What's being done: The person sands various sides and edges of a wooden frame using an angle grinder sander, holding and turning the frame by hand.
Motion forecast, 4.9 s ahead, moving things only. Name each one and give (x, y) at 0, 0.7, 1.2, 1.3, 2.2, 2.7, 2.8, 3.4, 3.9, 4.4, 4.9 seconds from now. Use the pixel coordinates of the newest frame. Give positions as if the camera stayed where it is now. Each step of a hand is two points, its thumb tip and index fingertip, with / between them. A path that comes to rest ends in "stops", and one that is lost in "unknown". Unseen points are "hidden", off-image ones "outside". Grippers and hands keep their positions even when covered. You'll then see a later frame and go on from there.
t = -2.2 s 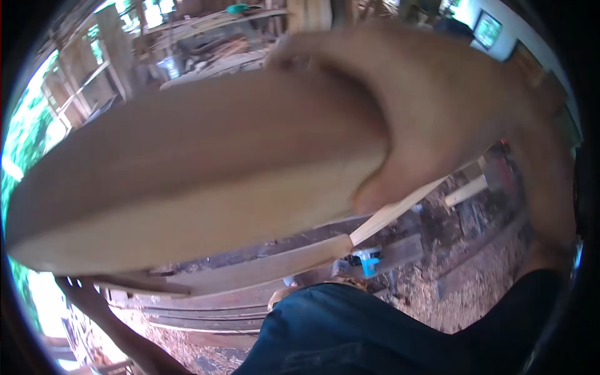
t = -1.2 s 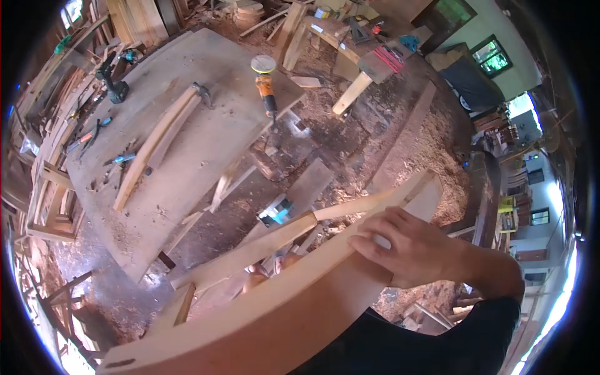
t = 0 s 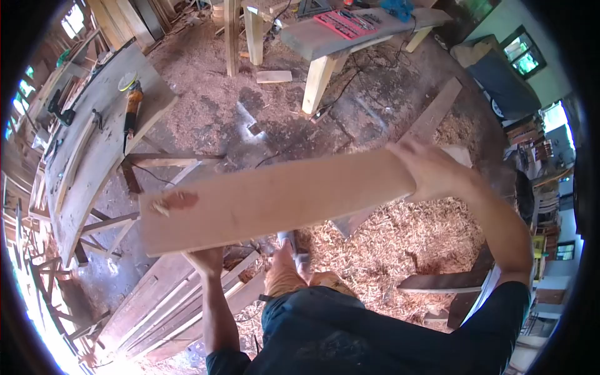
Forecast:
wooden frame: (281, 199) (327, 187) (318, 192) (317, 192) (306, 190) (303, 197) (302, 196) (315, 183) (311, 173) (306, 181) (306, 181)
orange angle grinder sander: (133, 101) (133, 101) (133, 101) (133, 101) (133, 101) (131, 105) (128, 108) (300, 9) (447, 105) (387, 156) (351, 185)
left hand: (220, 230)/(193, 219) (263, 239)/(258, 238) (263, 245)/(259, 244) (262, 246)/(258, 245) (256, 243)/(236, 240) (254, 241)/(231, 238) (248, 240)/(222, 235) (257, 237)/(244, 235) (266, 216)/(239, 218) (393, 208)/(383, 193) (365, 244)/(349, 226)
right hand: (408, 200)/(388, 143) (359, 148)/(337, 135) (342, 158)/(320, 147) (340, 158)/(318, 147) (154, 163)/(158, 150) (123, 127)/(127, 124) (127, 128)/(130, 126) (323, 16)/outside (444, 115)/(449, 111) (387, 159)/(383, 158) (346, 188)/(345, 184)

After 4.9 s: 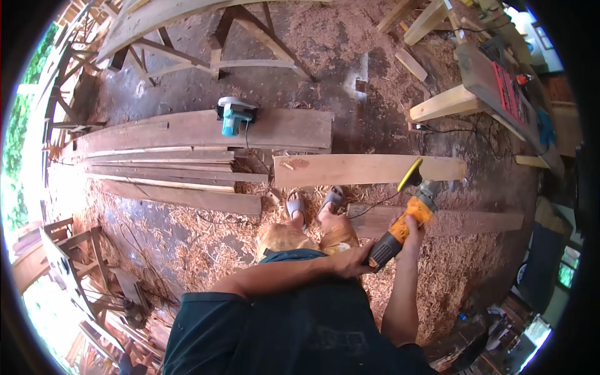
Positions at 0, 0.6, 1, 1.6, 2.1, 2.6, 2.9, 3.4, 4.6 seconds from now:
wooden frame: (370, 169) (376, 170) (383, 172) (374, 173) (372, 171) (375, 172) (374, 174) (369, 174) (367, 172)
orange angle grinder sander: (412, 216) (343, 191) (343, 188) (302, 182) (301, 184) (319, 187) (306, 186) (298, 178) (456, 179)
left hand: (376, 274)/(377, 244) (288, 181)/(275, 150) (283, 179)/(277, 153) (285, 182)/(276, 155) (285, 181)/(277, 155) (281, 176)/(274, 151) (288, 181)/(279, 153) (288, 180)/(278, 151) (286, 149)/(279, 153)
right hand: (408, 215)/(409, 209) (331, 205)/(359, 185) (329, 196)/(353, 186) (290, 190)/(313, 171) (291, 194)/(311, 176) (303, 195)/(328, 179) (294, 197)/(323, 178) (294, 191)/(318, 171) (450, 182)/(461, 182)

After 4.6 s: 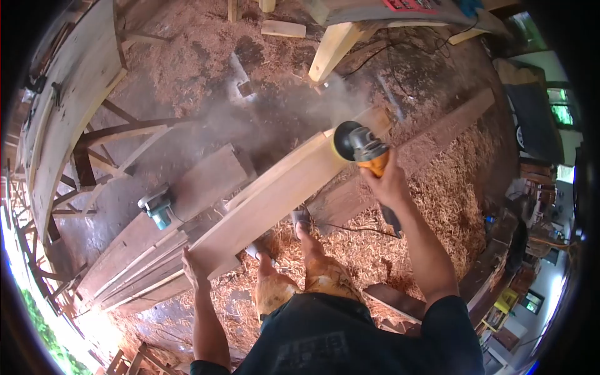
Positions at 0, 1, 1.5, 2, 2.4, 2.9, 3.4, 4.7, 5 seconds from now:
wooden frame: (286, 187) (284, 185) (267, 197) (278, 192) (276, 196) (281, 194) (291, 193) (296, 190) (286, 196)
orange angle grinder sander: (371, 155) (379, 147) (361, 151) (241, 255) (202, 285) (302, 200) (390, 135) (433, 146) (415, 172)
left hand: (184, 249)/(188, 246) (181, 248)/(187, 245) (182, 254)/(187, 245) (171, 260)/(191, 245) (169, 260)/(187, 243) (185, 246)/(190, 247) (185, 248)/(190, 248) (211, 225)/(198, 219) (389, 240)/(402, 211)
right hand: (364, 168)/(382, 151) (373, 161)/(389, 143) (364, 171)/(381, 145) (246, 270)/(249, 242) (212, 296)/(204, 272) (303, 218)/(319, 186) (385, 151)/(401, 133) (431, 140)/(432, 141) (420, 167)/(414, 169)

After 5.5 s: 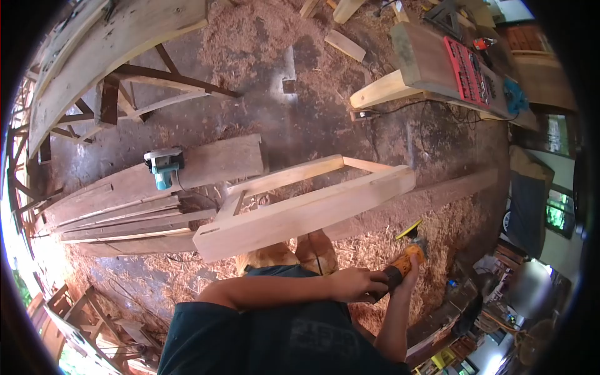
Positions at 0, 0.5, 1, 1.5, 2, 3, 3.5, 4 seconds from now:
wooden frame: (307, 212) (307, 212) (317, 223) (321, 232) (329, 229) (342, 219) (333, 225) (339, 214)
orange angle grinder sander: (407, 260) (415, 237) (388, 221) (369, 233) (414, 214) (362, 228) (425, 198) (457, 190)
left hand: (369, 302)/(390, 286) (361, 289)/(370, 256) (298, 250)/(291, 214) (302, 258)/(296, 225) (305, 258)/(300, 223) (306, 257)/(299, 223) (307, 254)/(302, 219) (325, 241)/(317, 211)
right hand: (414, 254)/(405, 252) (417, 235)/(415, 231) (388, 238)/(400, 209) (372, 252)/(381, 222) (414, 229)/(425, 205) (371, 247)/(375, 218) (428, 211)/(435, 194) (454, 199)/(462, 189)

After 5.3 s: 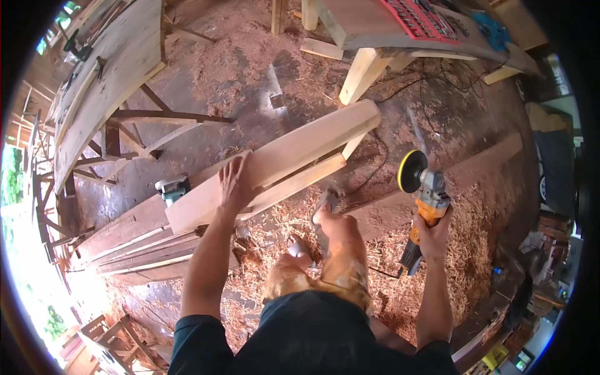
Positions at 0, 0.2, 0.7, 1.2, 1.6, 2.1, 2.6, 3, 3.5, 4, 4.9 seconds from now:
wooden frame: (277, 161) (275, 154) (271, 155) (286, 145) (295, 138) (291, 137) (299, 136) (292, 143) (233, 179) (233, 219) (217, 176)
orange angle grinder sander: (430, 202) (392, 203) (311, 188) (354, 162) (399, 135) (346, 166) (392, 143) (416, 170) (378, 267) (314, 247) (266, 211)
left hand: (259, 190)/(249, 153) (254, 184)/(244, 149) (254, 182)/(241, 147) (254, 182)/(245, 148) (253, 183)/(244, 147) (254, 181)/(245, 146) (254, 182)/(246, 146) (252, 177)/(240, 150) (187, 203)/(178, 192) (198, 237)/(187, 226) (166, 249)/(152, 248)
right hand: (418, 216)/(439, 199) (380, 220)/(406, 195) (311, 206)/(323, 177) (351, 177)/(368, 153) (392, 148)/(410, 131) (345, 185)/(361, 157) (385, 155)/(403, 139) (406, 180)/(421, 170) (366, 276)/(390, 265) (308, 260)/(323, 245) (269, 220)/(273, 206)

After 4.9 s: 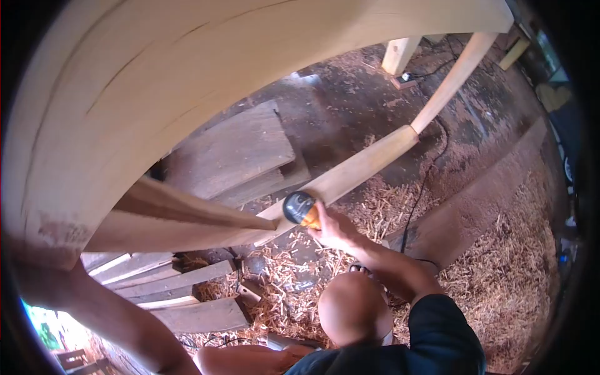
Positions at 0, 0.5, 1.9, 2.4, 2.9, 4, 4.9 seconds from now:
wooden frame: (197, 75) (247, 43) (278, 9) (224, 59) (244, 65) (290, 37) (290, 37)
orange angle grinder sander: (306, 212) (383, 160) (374, 167) (318, 196) (386, 172) (480, 236) (474, 238)
right hand: (312, 232)/(318, 202) (382, 172)/(394, 156) (378, 185)/(384, 163) (321, 213)/(329, 191) (382, 182)/(394, 169) (487, 229)/(474, 221) (468, 237)/(462, 235)

